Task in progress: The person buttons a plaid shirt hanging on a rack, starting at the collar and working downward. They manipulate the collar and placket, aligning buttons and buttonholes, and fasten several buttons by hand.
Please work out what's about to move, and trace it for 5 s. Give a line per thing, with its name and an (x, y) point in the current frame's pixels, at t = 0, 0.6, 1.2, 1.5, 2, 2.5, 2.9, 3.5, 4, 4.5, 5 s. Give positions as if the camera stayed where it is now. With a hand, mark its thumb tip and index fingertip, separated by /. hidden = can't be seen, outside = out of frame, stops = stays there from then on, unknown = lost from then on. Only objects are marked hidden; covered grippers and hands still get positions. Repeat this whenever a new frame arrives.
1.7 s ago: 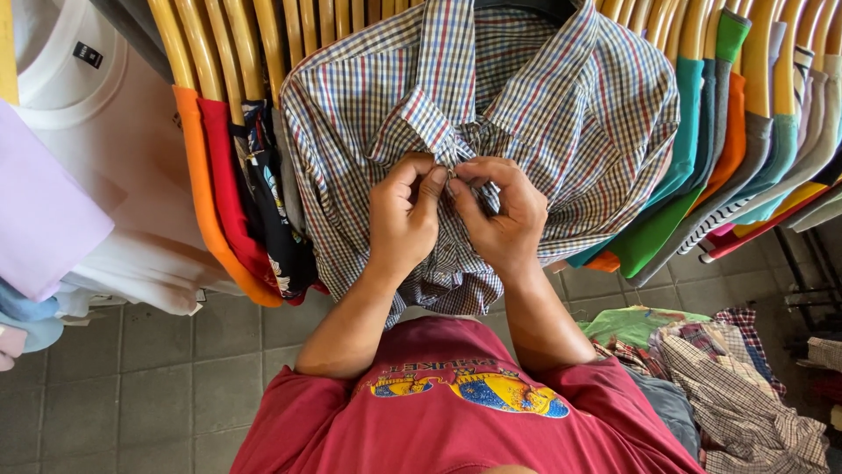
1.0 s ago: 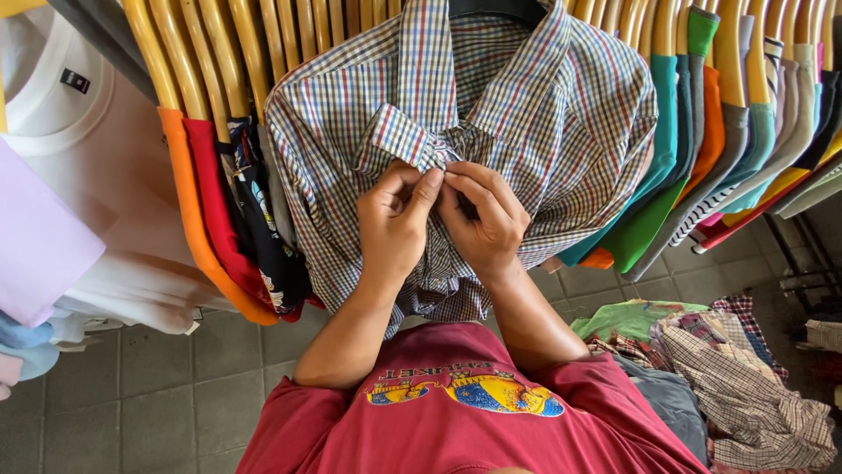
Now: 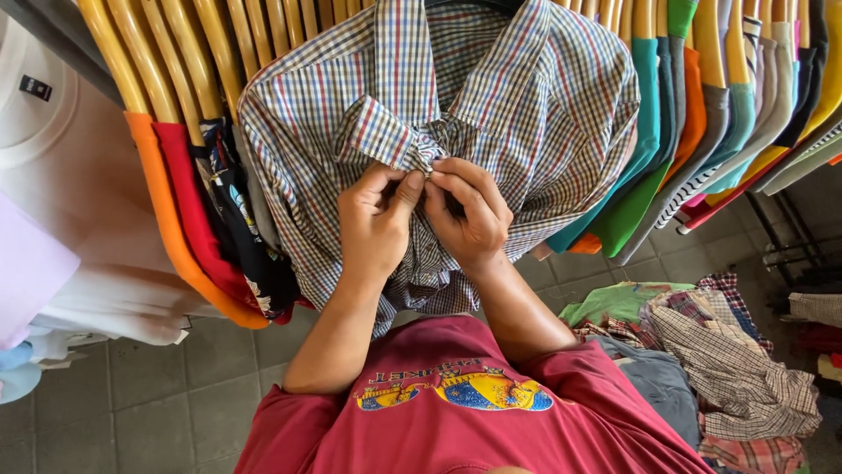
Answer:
left hand: (421, 175)/(414, 188) (425, 175)/(425, 188) (411, 175)/(411, 187) (418, 175)/(414, 194) (422, 181)/(431, 191) (418, 168)/(424, 179) (413, 172)/(419, 182) (426, 186)/(428, 186) (425, 181)/(424, 184) (433, 178)/(425, 193) (434, 178)/(434, 179)
right hand: (429, 176)/(432, 171) (433, 179)/(436, 175) (417, 182)/(424, 170) (427, 182)/(434, 176) (427, 180)/(432, 178) (421, 183)/(421, 185) (421, 179)/(427, 165) (439, 180)/(443, 177) (444, 175)/(442, 171) (429, 177)/(433, 178) (429, 194)/(428, 201)

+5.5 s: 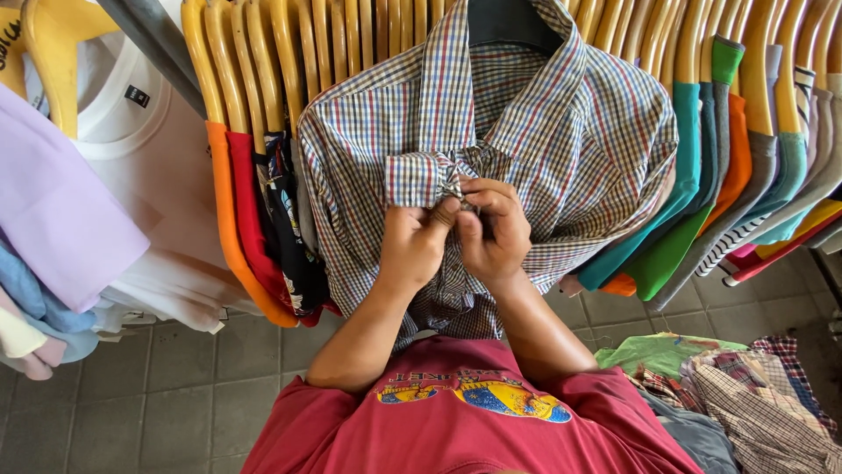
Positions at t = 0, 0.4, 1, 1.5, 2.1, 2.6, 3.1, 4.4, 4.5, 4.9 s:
left hand: (471, 191)/(461, 189) (471, 205)/(449, 163) (437, 178)/(433, 161) (427, 175)/(417, 171) (453, 194)/(443, 172) (456, 194)/(459, 190) (453, 203)/(457, 187) (461, 214)/(461, 203) (463, 215)/(456, 203) (465, 210)/(450, 206)
right hand: (463, 208)/(469, 199) (479, 202)/(470, 203) (455, 227)/(477, 216) (438, 219)/(456, 192) (474, 189)/(473, 180) (474, 185)/(471, 182) (469, 202)/(466, 194) (468, 216)/(469, 207) (466, 223)/(467, 211) (468, 210)/(469, 198)

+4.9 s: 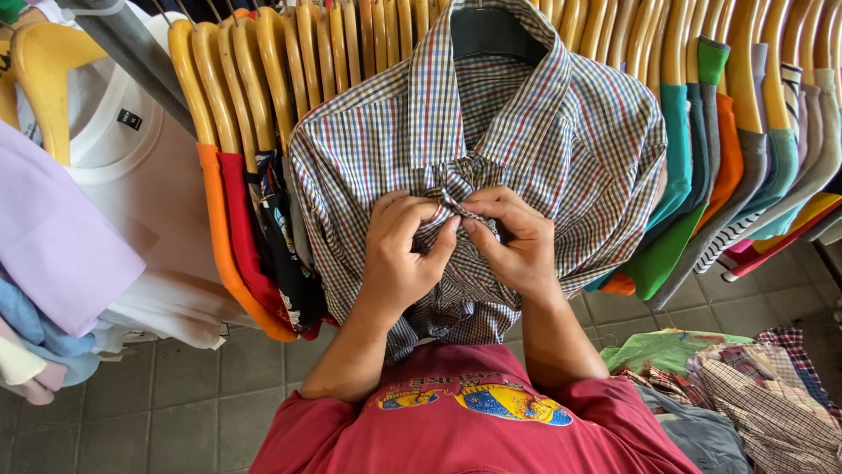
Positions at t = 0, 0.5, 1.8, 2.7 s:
right hand: (461, 219)/(461, 207) (464, 212)/(465, 199) (463, 218)/(461, 211) (457, 236)/(457, 216)

